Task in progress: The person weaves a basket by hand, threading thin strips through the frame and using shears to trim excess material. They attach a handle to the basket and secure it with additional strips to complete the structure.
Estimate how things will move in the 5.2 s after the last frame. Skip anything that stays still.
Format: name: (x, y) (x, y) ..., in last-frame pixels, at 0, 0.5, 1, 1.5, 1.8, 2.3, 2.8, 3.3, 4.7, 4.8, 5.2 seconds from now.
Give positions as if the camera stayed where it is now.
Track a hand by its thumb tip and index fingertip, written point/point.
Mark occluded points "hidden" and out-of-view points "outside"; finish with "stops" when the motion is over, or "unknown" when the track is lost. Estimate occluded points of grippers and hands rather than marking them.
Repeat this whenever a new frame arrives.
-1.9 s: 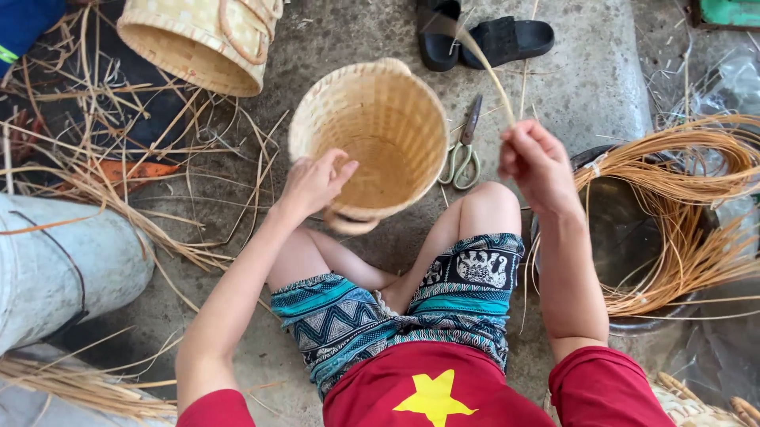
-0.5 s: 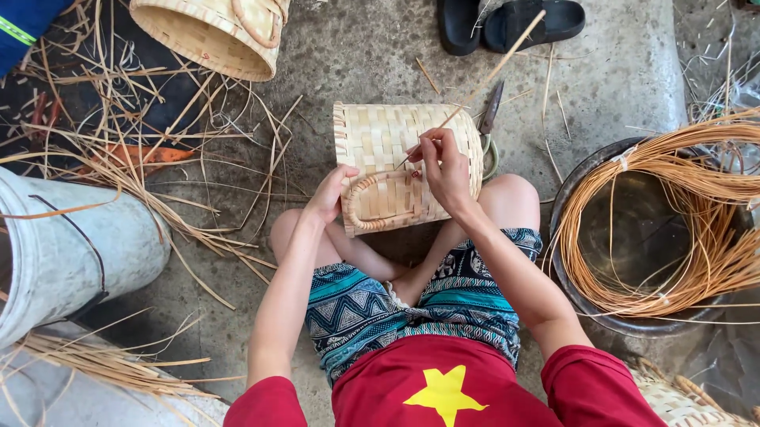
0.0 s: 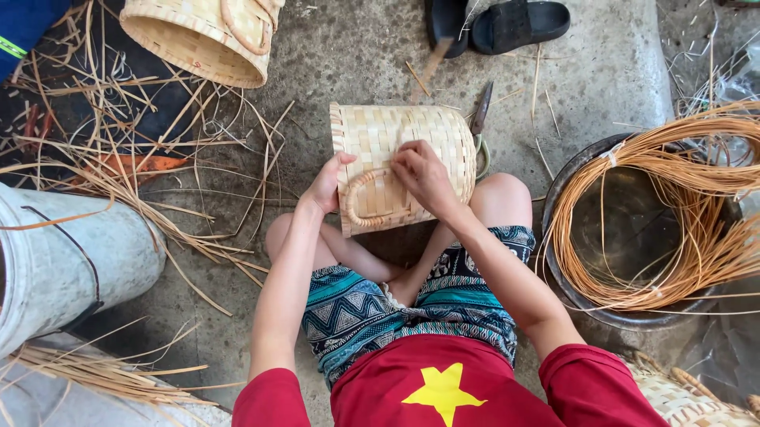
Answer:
woven bamboo basket with handles: (401, 164) (388, 157) (383, 155) (385, 175) (381, 179) (389, 179) (388, 179) (390, 179) (372, 152) (376, 167) (369, 220)
thin rattan strip: (424, 83) (377, 101) (364, 104) (400, 138) (387, 145) (387, 164) (383, 167) (387, 170) hidden hidden (399, 207)
left hand: (352, 158)/(375, 158) (360, 168)/(379, 153) (358, 188)/(372, 182) (350, 187)/(369, 175) (341, 176)/(362, 168) (342, 169)/(363, 164) (346, 168)/(366, 168) (347, 169)/(367, 169) (362, 211)/(375, 194) (359, 207)/(373, 188) (350, 151)/(363, 145)
right hand: (394, 166)/(399, 160) (391, 221)/(394, 213) (393, 209)/(392, 196) (439, 177)/(435, 184) (415, 147)/(406, 152) (409, 171)/(394, 164) (383, 183)/(389, 180) (386, 188)/(388, 182) (379, 215)/(381, 198) (382, 221)/(383, 208) (420, 216)/(408, 205)

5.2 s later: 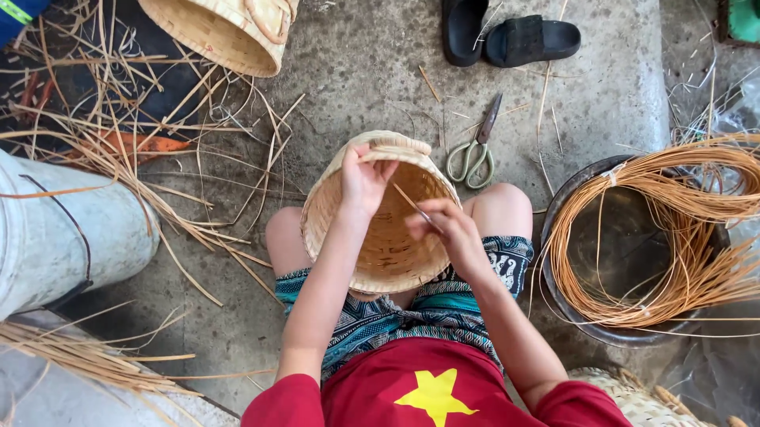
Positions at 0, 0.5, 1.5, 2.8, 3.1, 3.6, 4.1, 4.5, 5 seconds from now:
woven bamboo basket with handles: (380, 216) (394, 190) (406, 195) (395, 233) (391, 229) (389, 229) (391, 230) (389, 234) (383, 184)
thin rattan strip: (413, 205) (383, 155) hidden (410, 205) (409, 217) (390, 200) (413, 235) (419, 205) (452, 214)
left hand: (367, 146)/(381, 142) (362, 110)/(369, 113) (374, 120)/(380, 129) (348, 218)/(368, 223) (351, 211)/(370, 220) (346, 203)/(367, 214) (346, 200)/(371, 209) (351, 201)/(375, 209) (369, 212)/(386, 212)
right hand: (434, 215)/(422, 204) (395, 154)/(391, 159) (389, 134)/(379, 147) (393, 252)/(388, 236) (394, 253)/(389, 237) (389, 248)/(394, 230) (390, 250)/(387, 240) (405, 233)/(402, 229) (421, 237)/(406, 219)

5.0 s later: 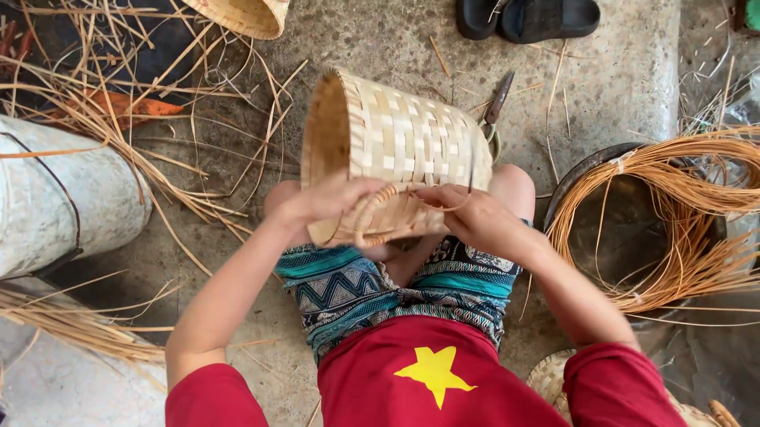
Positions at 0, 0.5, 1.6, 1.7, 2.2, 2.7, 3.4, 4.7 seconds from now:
woven bamboo basket with handles: (394, 157) (388, 141) (401, 165) (403, 163) (402, 164) (389, 142) (362, 108) (415, 189)
thin rattan strip: (468, 190) hidden hidden hidden hidden hidden (419, 191) hidden
left hand: (380, 186)/(396, 187) (392, 185)/(401, 199) (394, 185)/(399, 183) (395, 184)/(400, 182) (400, 185)/(398, 184) (408, 167)/(393, 178) (400, 163)/(389, 167) (424, 244)/(403, 238)
right hand: (434, 212)/(419, 194) (414, 198)/(416, 200) (447, 201)/(438, 189) (446, 207)/(435, 193) (439, 204)/(425, 204) (423, 201)/(414, 180) (430, 184)/(432, 177) (428, 206)/(439, 213)

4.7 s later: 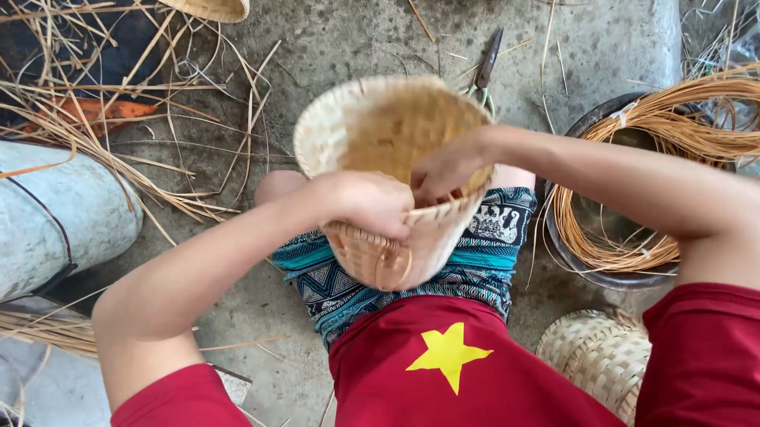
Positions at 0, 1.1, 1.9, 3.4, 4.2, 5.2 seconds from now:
woven bamboo basket with handles: (392, 178) (404, 203) (395, 204) (371, 136) (375, 126) (328, 94)
left hand: (406, 234)/(385, 229) (421, 208)/(425, 168) (376, 209)/(419, 151) (379, 220)/(380, 204) (378, 218)/(378, 209) (344, 129)/(350, 141)
right hand: (408, 194)/(421, 199) (405, 186)/(408, 185) (390, 169)/(377, 162) (384, 177)/(387, 174) (388, 202)/(388, 196) (384, 159)/(389, 167)

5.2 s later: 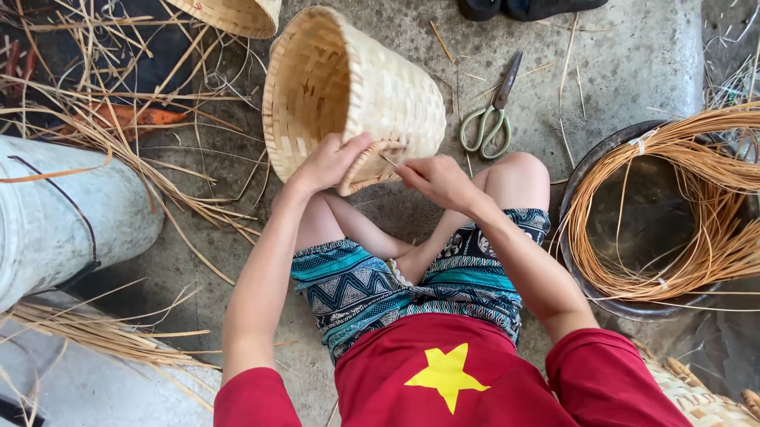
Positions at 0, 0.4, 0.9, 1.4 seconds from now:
woven bamboo basket with handles: (351, 101) (351, 102) (388, 138) (414, 163)
left hand: (365, 136)/(370, 148) (362, 134)/(365, 144) (365, 147)/(374, 152) (362, 155)/(380, 161)
right hand: (403, 168)/(408, 176) (384, 163)/(387, 166) (399, 160)/(398, 167) (371, 199)/(380, 201)

